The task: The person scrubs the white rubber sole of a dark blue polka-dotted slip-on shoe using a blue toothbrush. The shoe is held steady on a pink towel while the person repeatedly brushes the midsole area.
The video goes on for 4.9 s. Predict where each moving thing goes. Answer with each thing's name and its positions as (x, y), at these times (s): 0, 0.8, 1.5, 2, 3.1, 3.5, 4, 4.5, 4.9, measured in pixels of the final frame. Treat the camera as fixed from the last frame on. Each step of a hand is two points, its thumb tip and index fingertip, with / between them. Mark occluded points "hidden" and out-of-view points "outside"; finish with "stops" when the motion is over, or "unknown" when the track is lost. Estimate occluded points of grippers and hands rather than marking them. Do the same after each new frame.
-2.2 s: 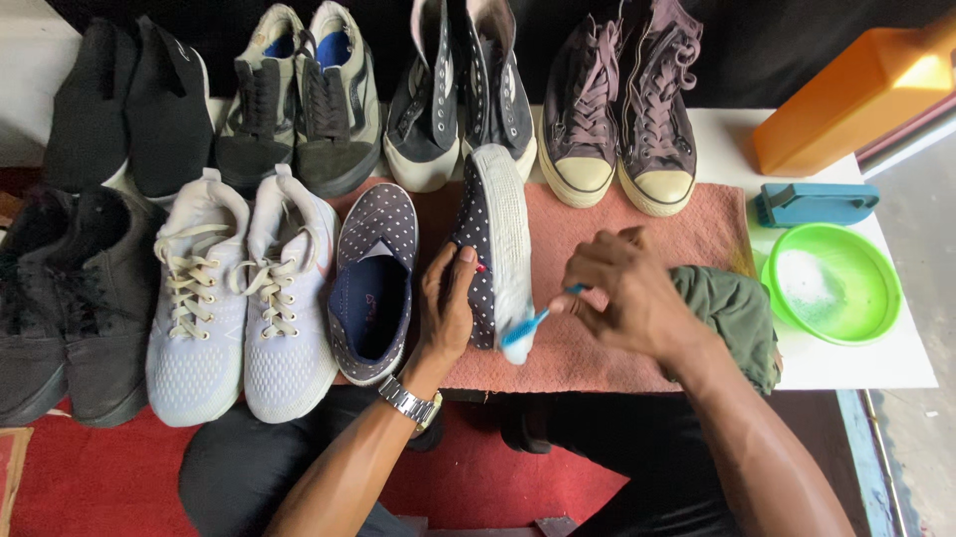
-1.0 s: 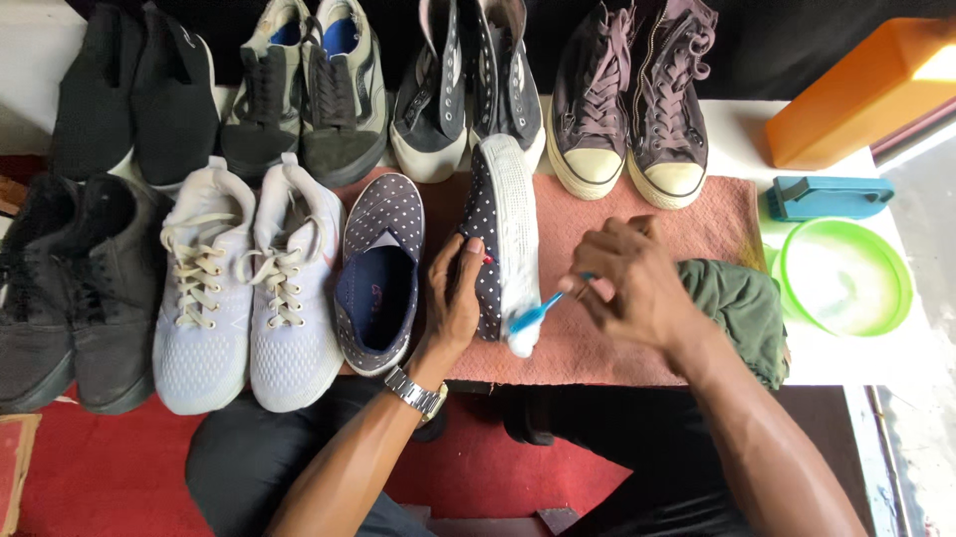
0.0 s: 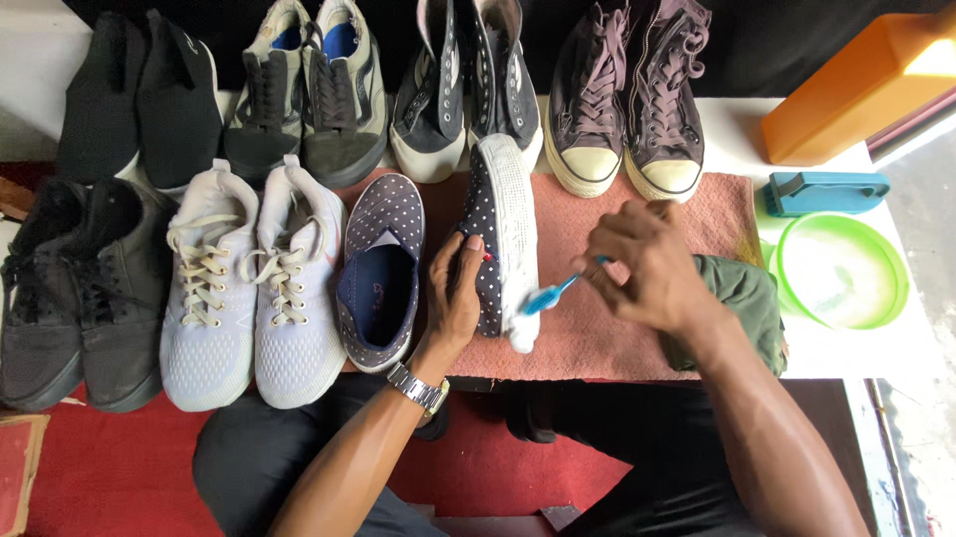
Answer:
navy polka-dot slip-on shoe: (499, 236) (503, 235) (500, 237) (490, 230) (520, 262) (516, 307) (511, 329) stops
blue toothbrush: (569, 282) (565, 298) (589, 284) (578, 317) (588, 278) (590, 274) (574, 294) (593, 238) (567, 272)
left hand: (472, 239)/(472, 268) (471, 240)/(471, 270) (471, 239)/(474, 250) (450, 221)/(465, 219) (499, 268)/(508, 278) (498, 298)/(491, 305) (483, 309)/(471, 343) stops
right hand: (575, 264)/(593, 271) (563, 283)/(589, 283) (596, 274)/(613, 271) (582, 310)/(606, 286) (594, 270)/(617, 261) (591, 270)/(613, 267) (576, 281)/(598, 277) (597, 231)/(614, 238) (573, 255)/(594, 259)

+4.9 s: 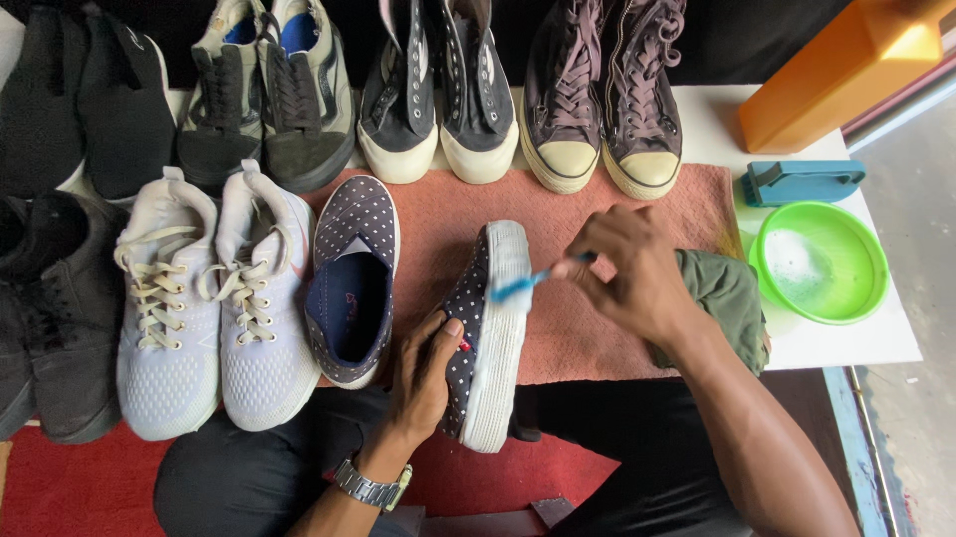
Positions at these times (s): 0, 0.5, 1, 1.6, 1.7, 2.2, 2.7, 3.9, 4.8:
navy polka-dot slip-on shoe: (485, 336) (484, 335) (484, 333) (484, 332) (482, 334) (483, 331) (482, 332) (488, 334) (492, 274)
blue toothbrush: (545, 274) (553, 255) (556, 258) (554, 252) (547, 267) (550, 256) (531, 313) (528, 336) (539, 303)
left hand: (458, 311)/(451, 351) (463, 312)/(457, 354) (467, 306)/(459, 348) (458, 311)/(453, 346) (458, 308)/(451, 346) (452, 305)/(445, 343) (452, 307)/(445, 347) (449, 308)/(445, 347) (464, 287)/(474, 296)
right hand: (551, 256)/(573, 259) (556, 252)/(575, 254) (550, 259)/(573, 255) (551, 249)/(572, 247) (546, 263)/(566, 260) (547, 262)/(567, 253) (535, 297)/(556, 287) (527, 318)/(555, 304) (544, 289)/(568, 276)

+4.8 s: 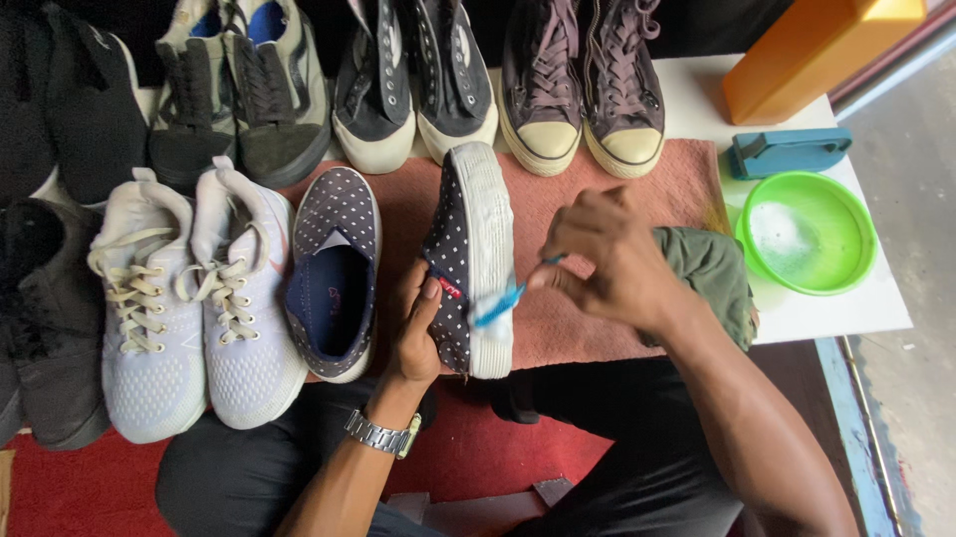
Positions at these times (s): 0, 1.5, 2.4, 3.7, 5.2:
blue toothbrush: (521, 289) (530, 261) (534, 210) (542, 252) (538, 274)
left hand: (442, 276)/(454, 285) (423, 288)/(428, 273) (413, 280)/(425, 248) (427, 284)/(441, 260) (440, 270)/(449, 252)
right hand: (525, 275)/(550, 260) (533, 261)/(557, 250) (549, 208)/(540, 218) (547, 244)/(565, 243) (534, 276)/(559, 269)

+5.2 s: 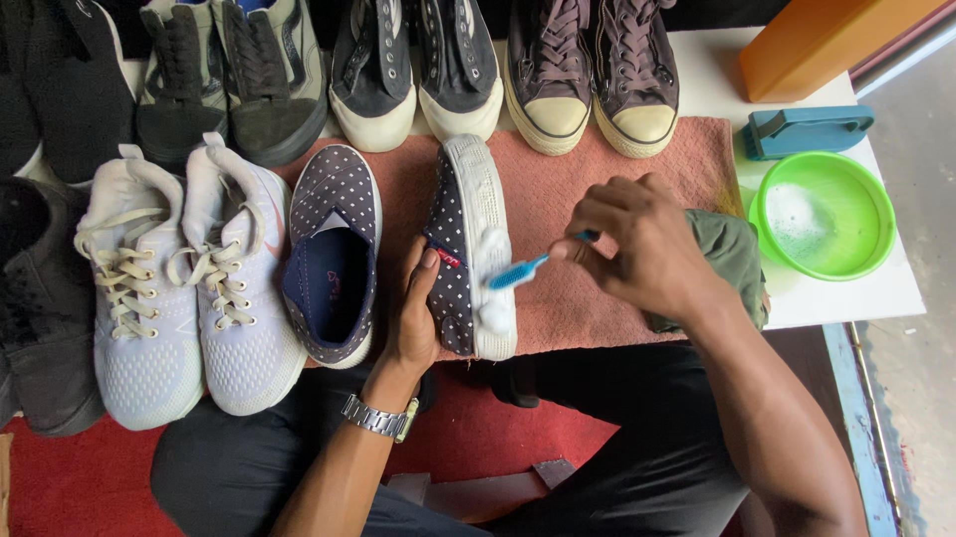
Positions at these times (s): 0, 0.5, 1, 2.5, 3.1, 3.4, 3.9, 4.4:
navy polka-dot slip-on shoe: (472, 249) (471, 249) (470, 247) (469, 249) (469, 253) (480, 298) (480, 295) (487, 300)
blue toothbrush: (545, 258) (531, 289) (520, 317) (535, 286) (537, 260) (541, 256) (547, 223) (556, 193)
left hand: (442, 254)/(450, 235) (440, 254)/(452, 229) (438, 251)/(441, 224) (436, 254)/(434, 229) (437, 245)/(446, 271) (448, 281)/(452, 311) (452, 282)/(457, 310) (458, 303)/(467, 321)
right hand: (541, 260)/(566, 253) (536, 274)/(561, 265) (524, 295)/(551, 282) (534, 278)/(562, 267) (536, 251)/(562, 241) (539, 248)/(561, 242) (547, 225)/(571, 217) (562, 191)/(583, 190)

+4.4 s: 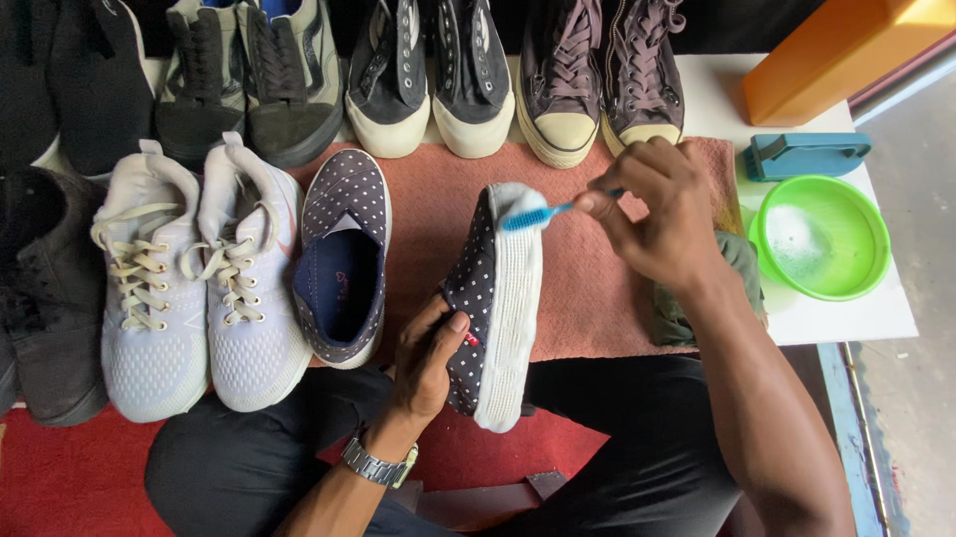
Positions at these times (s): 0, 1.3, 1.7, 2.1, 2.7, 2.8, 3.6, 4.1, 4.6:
navy polka-dot slip-on shoe: (494, 307) (500, 307) (499, 304) (501, 307) (504, 305) (506, 302) (500, 277) (488, 270) (480, 266)
blue toothbrush: (565, 207) (564, 186) (594, 168) (571, 186) (556, 207) (572, 180) (580, 179) (570, 191) (549, 215)
left hand: (467, 309)/(474, 327) (479, 316)/(485, 329) (478, 318)/(483, 332) (478, 323)/(482, 338) (480, 314)/(487, 328) (483, 312)/(490, 325) (474, 283)/(476, 303) (463, 271)/(466, 294) (456, 256)/(458, 284)
right hand: (571, 205)/(591, 206) (571, 178)/(592, 191) (602, 163)/(620, 182) (576, 183)/(596, 201) (569, 186)/(590, 206) (579, 174)/(600, 194) (587, 173)/(605, 188) (574, 183)/(590, 196) (556, 206)/(574, 214)

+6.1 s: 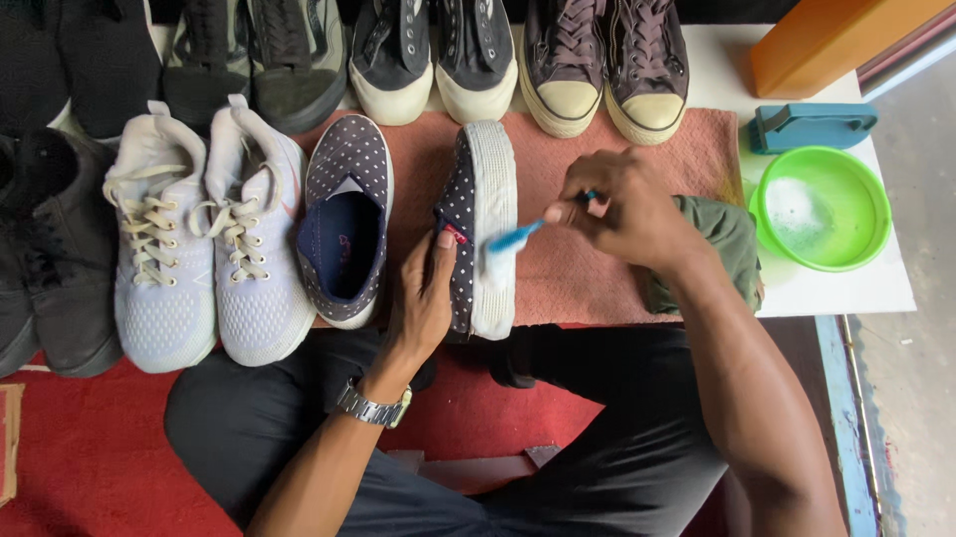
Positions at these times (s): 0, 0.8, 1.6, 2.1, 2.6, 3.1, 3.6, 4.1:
navy polka-dot slip-on shoe: (478, 231) (472, 214) (466, 205) (473, 204) (479, 199) (476, 202) (477, 197) (480, 195)
blue toothbrush: (539, 224) (549, 202) (524, 214) (523, 244) (547, 209) (548, 217) (523, 257) (532, 245)
left hand: (451, 230)/(463, 232) (445, 187)/(464, 199) (445, 166)/(461, 173) (452, 160)/(462, 160) (454, 156)/(459, 156) (454, 160)/(463, 162) (455, 162)/(462, 163) (442, 169)/(457, 163)
right hand: (538, 221)/(560, 219) (544, 201)/(565, 206) (528, 202)/(545, 207) (526, 222)/(547, 224) (542, 209)/(565, 210) (548, 208)/(574, 207) (531, 242)/(561, 235) (535, 230)/(564, 224)

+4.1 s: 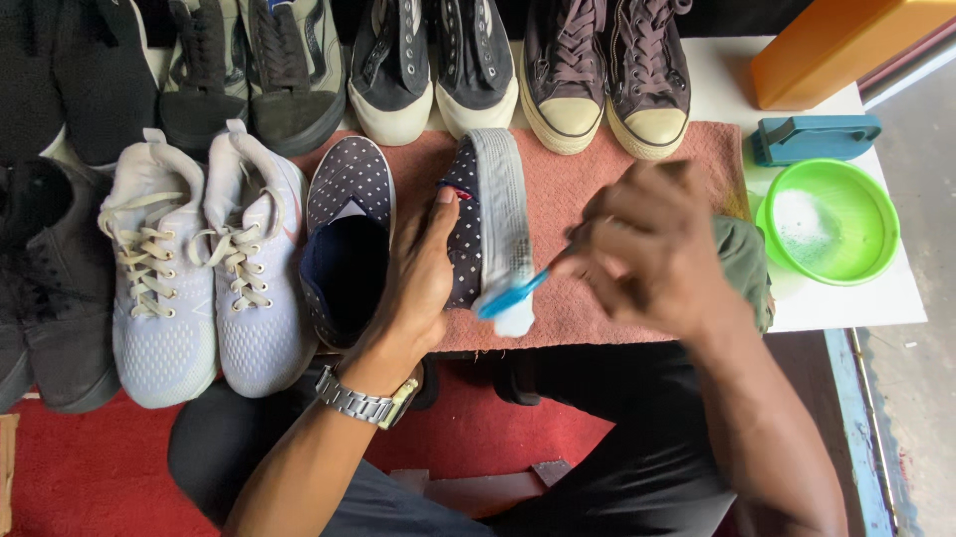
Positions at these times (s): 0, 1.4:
blue toothbrush: (544, 276) (562, 235)
right hand: (547, 261)/(576, 253) (561, 232)/(579, 233)

